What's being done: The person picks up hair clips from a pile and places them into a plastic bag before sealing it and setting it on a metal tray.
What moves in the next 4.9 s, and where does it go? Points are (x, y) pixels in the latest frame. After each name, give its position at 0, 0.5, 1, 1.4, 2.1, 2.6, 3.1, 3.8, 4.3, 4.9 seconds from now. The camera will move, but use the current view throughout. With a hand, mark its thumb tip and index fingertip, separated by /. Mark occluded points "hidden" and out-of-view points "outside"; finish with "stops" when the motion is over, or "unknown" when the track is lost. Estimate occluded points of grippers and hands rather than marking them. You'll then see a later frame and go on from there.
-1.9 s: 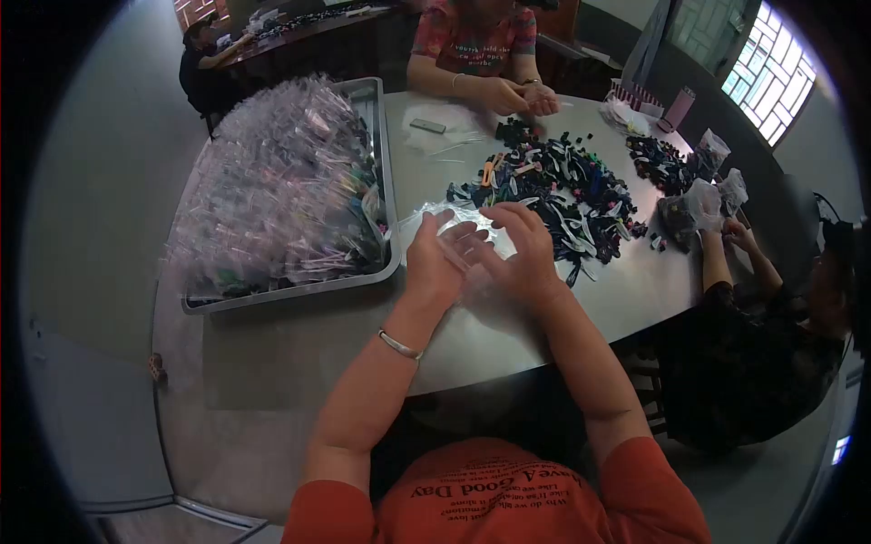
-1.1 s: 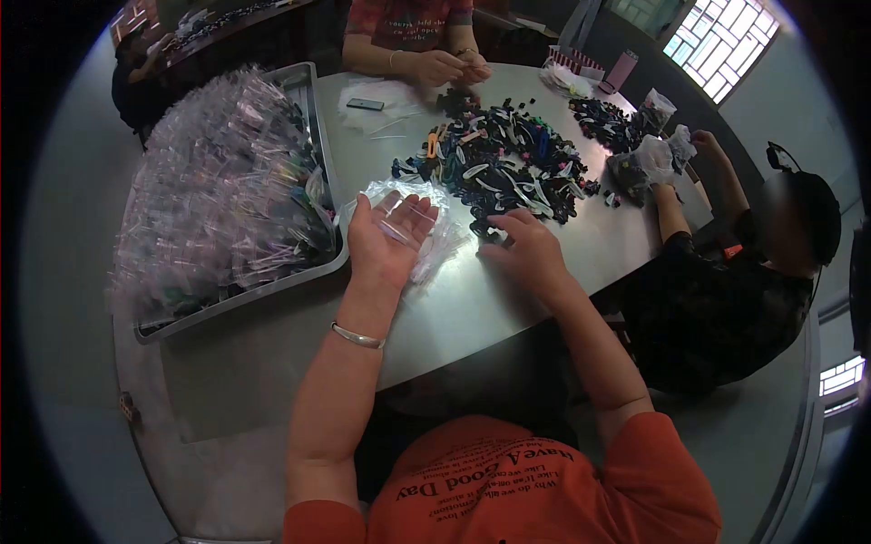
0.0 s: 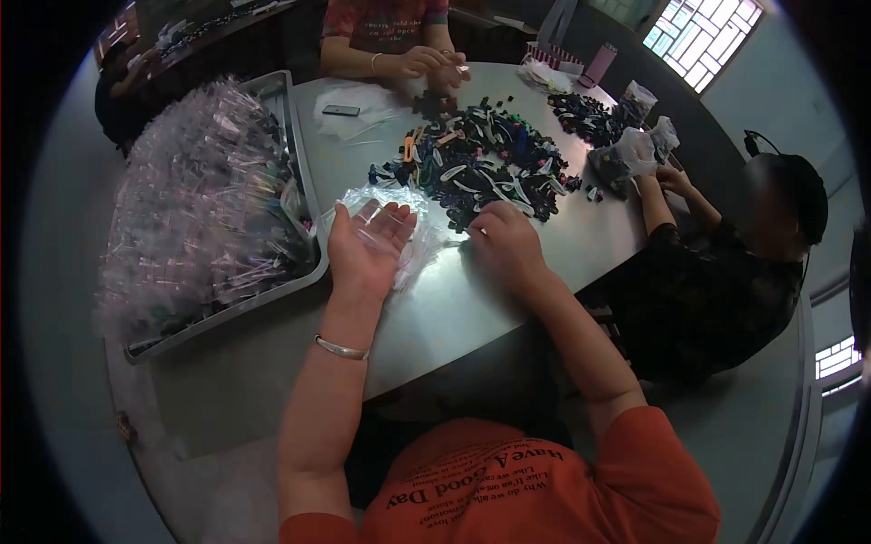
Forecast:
dark hair clip: (465, 234) (410, 233) (382, 226) (380, 225) (379, 225) (386, 226) hidden hidden hidden hidden
dark snap hair clip: hidden hidden hidden (530, 236) (514, 242) (422, 233) (373, 226) stops
right hand: (474, 229)/(477, 225) (420, 236)/(419, 233) (517, 212)/(520, 202) (521, 239)/(532, 226) (525, 248)/(529, 244) (445, 237)/(443, 230) (396, 229)/(399, 228) (518, 221)/(516, 215) (468, 232)/(471, 220) (451, 232)/(448, 222)

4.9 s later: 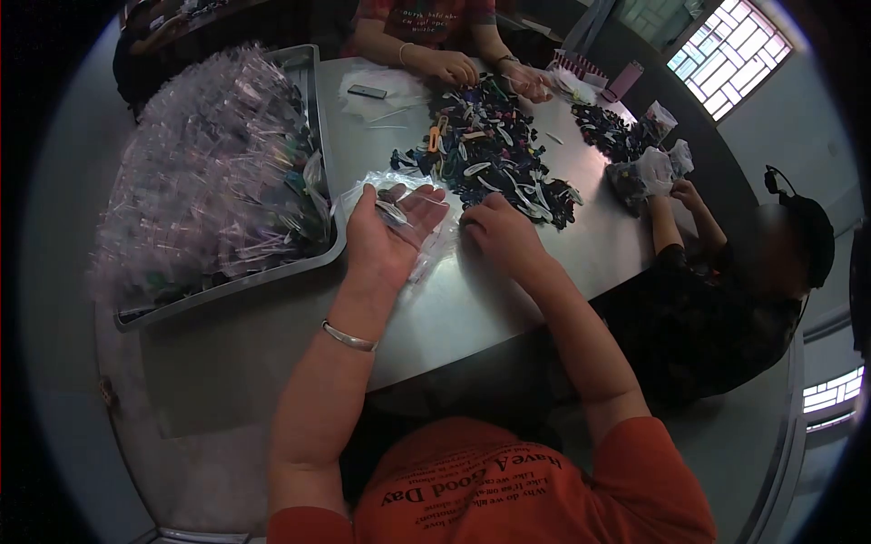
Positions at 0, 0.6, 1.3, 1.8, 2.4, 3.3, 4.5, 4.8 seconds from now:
clear plastic bag: (412, 218) (419, 215) (410, 201) (413, 196) (415, 206) (430, 205) (457, 183) (468, 187)
small black hair clip: (465, 218) (446, 225) (403, 194) (398, 184) (399, 190) hidden hidden hidden
small black hair clip: hidden hidden hidden hidden (522, 219) (474, 194) hidden hidden
left hand: (369, 186)/(408, 184) (363, 190)/(408, 185) (368, 194)/(412, 178) (367, 186)/(414, 179) (370, 191)/(414, 184) (385, 191)/(426, 184) (410, 187)/(436, 189) (463, 216)/(435, 168)
right hand: (472, 228)/(469, 218) (456, 231)/(452, 220) (434, 198)/(427, 173) (504, 220)/(503, 214) (527, 227)/(531, 214) (485, 193)/(487, 188) (471, 194)/(476, 147) (491, 196)/(486, 144)

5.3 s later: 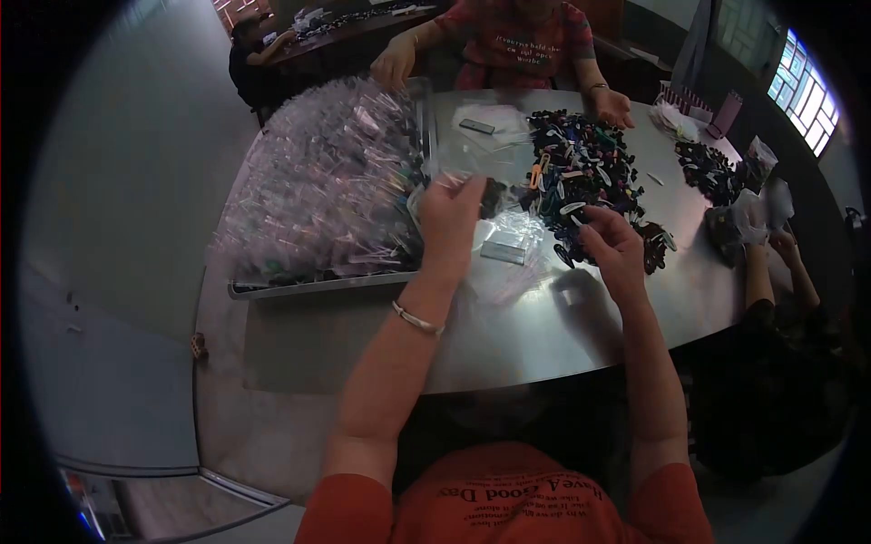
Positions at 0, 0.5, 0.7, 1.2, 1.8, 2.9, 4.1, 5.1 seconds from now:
clear plastic bag: (493, 199) (395, 143) (399, 137) hidden hidden hidden hidden hidden
clear plastic bag: hidden hidden hidden hidden hidden (509, 236) (533, 234) (542, 218)
flat metal weight: (504, 252) (504, 252) (504, 252) (504, 252) (507, 252) (526, 238) (524, 261) hidden
left hand: (480, 179)/(480, 186) (408, 159)/(397, 166) (408, 156)/(394, 163) (411, 162)/(397, 161) (495, 189)/(484, 180) (491, 230)/(488, 226) (549, 253)/(523, 226) (532, 247)/(526, 246)
right hand: (584, 228)/(586, 210) (569, 255)/(569, 244) (570, 258)/(570, 251) (570, 259)/(570, 254) (533, 265)/(533, 249) (536, 252)/(545, 240) (557, 226)/(553, 233) (556, 230)/(568, 207)

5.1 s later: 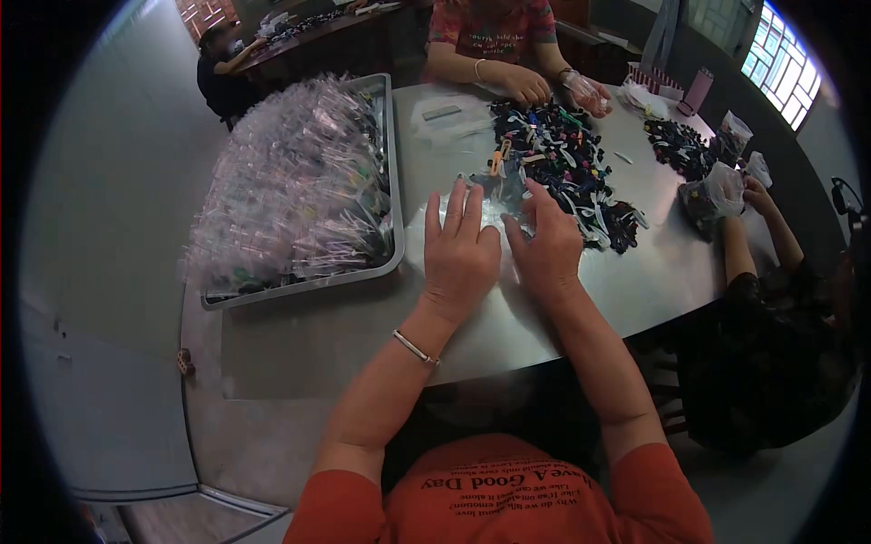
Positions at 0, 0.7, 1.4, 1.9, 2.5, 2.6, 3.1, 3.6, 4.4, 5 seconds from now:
clear plastic bag: (498, 204) (475, 237) (485, 256) (473, 252) (471, 252) (477, 255) (471, 250) (455, 239) (476, 251) (474, 251)
pale snap hair clip: hidden hidden hidden (599, 240) (585, 223) (579, 225) (465, 248) (440, 233) (461, 240) (458, 240)
left hand: (490, 234)/(484, 234) (452, 202)/(480, 200) (464, 211)/(478, 210) (443, 211)/(464, 217) (438, 210)/(463, 216) (437, 211)/(464, 218) (425, 215)/(468, 217) (410, 218)/(459, 216) (433, 214)/(477, 219) (431, 217)/(472, 220)
right hand: (514, 215)/(525, 191) (492, 231)/(494, 222) (486, 248)/(487, 231) (601, 251)/(607, 233) (591, 236)/(594, 222) (581, 237)/(583, 224) (480, 264)/(477, 249) (515, 262)/(516, 253) (589, 251)/(598, 240) (581, 241)/(584, 234)

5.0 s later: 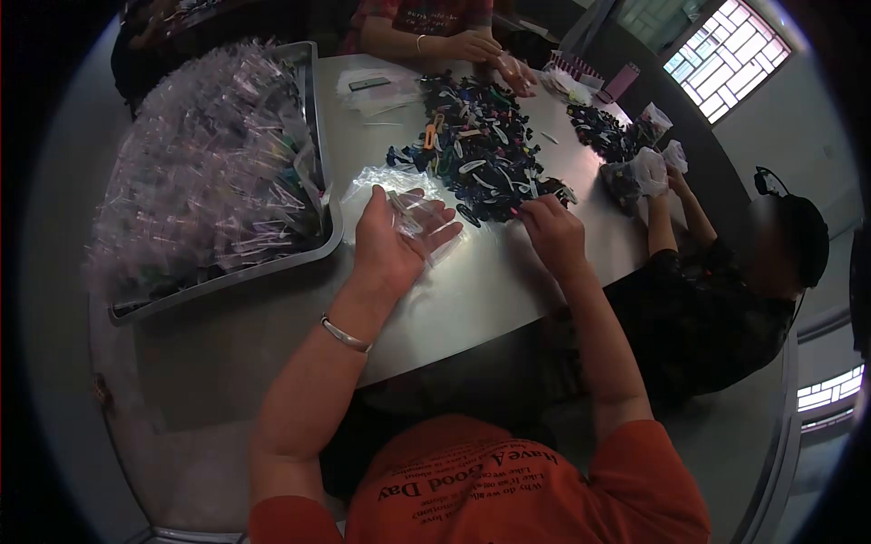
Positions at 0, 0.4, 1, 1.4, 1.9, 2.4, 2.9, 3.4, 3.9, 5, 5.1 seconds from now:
clear plastic bag: (423, 226) (424, 221) (423, 218) (414, 220) (407, 222) (411, 222) (412, 222) (412, 222) (409, 220) (404, 207) (409, 200)
dark hair clip: (521, 209) (529, 190) (407, 208) (396, 210) (389, 207) (394, 207) (395, 207) (395, 209) hidden hidden hidden
small dark hair clip: hidden hidden hidden hidden hidden hidden (470, 173) (485, 165) (449, 169) (413, 203) (412, 198)
left hand: (375, 189)/(421, 192) (376, 187)/(423, 190) (385, 187)/(438, 185) (370, 188)/(422, 186) (363, 191)/(406, 190) (368, 189)/(412, 191) (367, 189)/(412, 192) (366, 190)/(411, 192) (355, 197)/(405, 188) (351, 188)/(407, 176) (356, 180)/(406, 169)
right hand: (525, 215)/(528, 208) (530, 196)/(530, 181) (430, 227)/(424, 218) (445, 234)/(443, 219) (506, 183)/(499, 172) (488, 183)/(482, 166) (481, 182)/(474, 167) (487, 168)/(485, 160) (457, 167)/(448, 164) (442, 215)/(445, 191) (449, 197)/(451, 172)

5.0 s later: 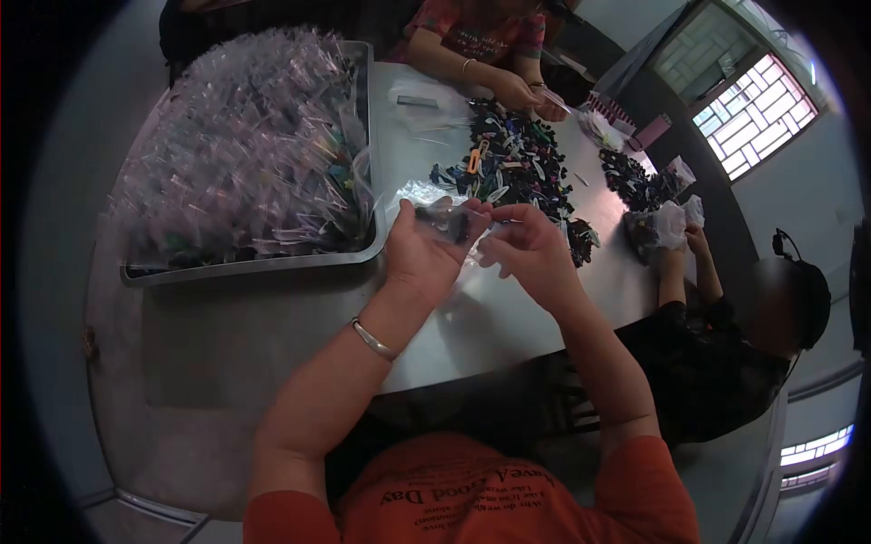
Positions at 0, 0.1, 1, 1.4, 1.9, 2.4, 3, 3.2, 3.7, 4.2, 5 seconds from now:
clear plastic bag: (450, 227) (458, 221) (478, 198) (481, 195) (485, 196) (485, 200) (465, 190) (466, 188) (475, 195) (478, 191) (374, 117)
small dark hair clip: hidden hidden hidden hidden hidden hidden (496, 210) (484, 203) (535, 175) hidden hidden
left hand: (401, 199)/(458, 197) (409, 192)/(459, 191) (439, 201)/(461, 206) (438, 195)/(459, 201) (446, 199)/(457, 202) (434, 194)/(457, 196) (412, 182)/(435, 188) (414, 185)/(438, 190) (418, 189)/(442, 194) (426, 193)/(448, 197) (364, 162)/(341, 161)
right hand: (488, 242)/(492, 219) (498, 226)/(502, 202) (496, 175)/(500, 153) (506, 183)/(504, 149) (537, 172)/(519, 171) (516, 195)/(505, 194) (508, 217)/(508, 208) (493, 209)/(492, 201) (541, 179)/(538, 176) (506, 195)/(519, 157) (400, 94)/(387, 91)

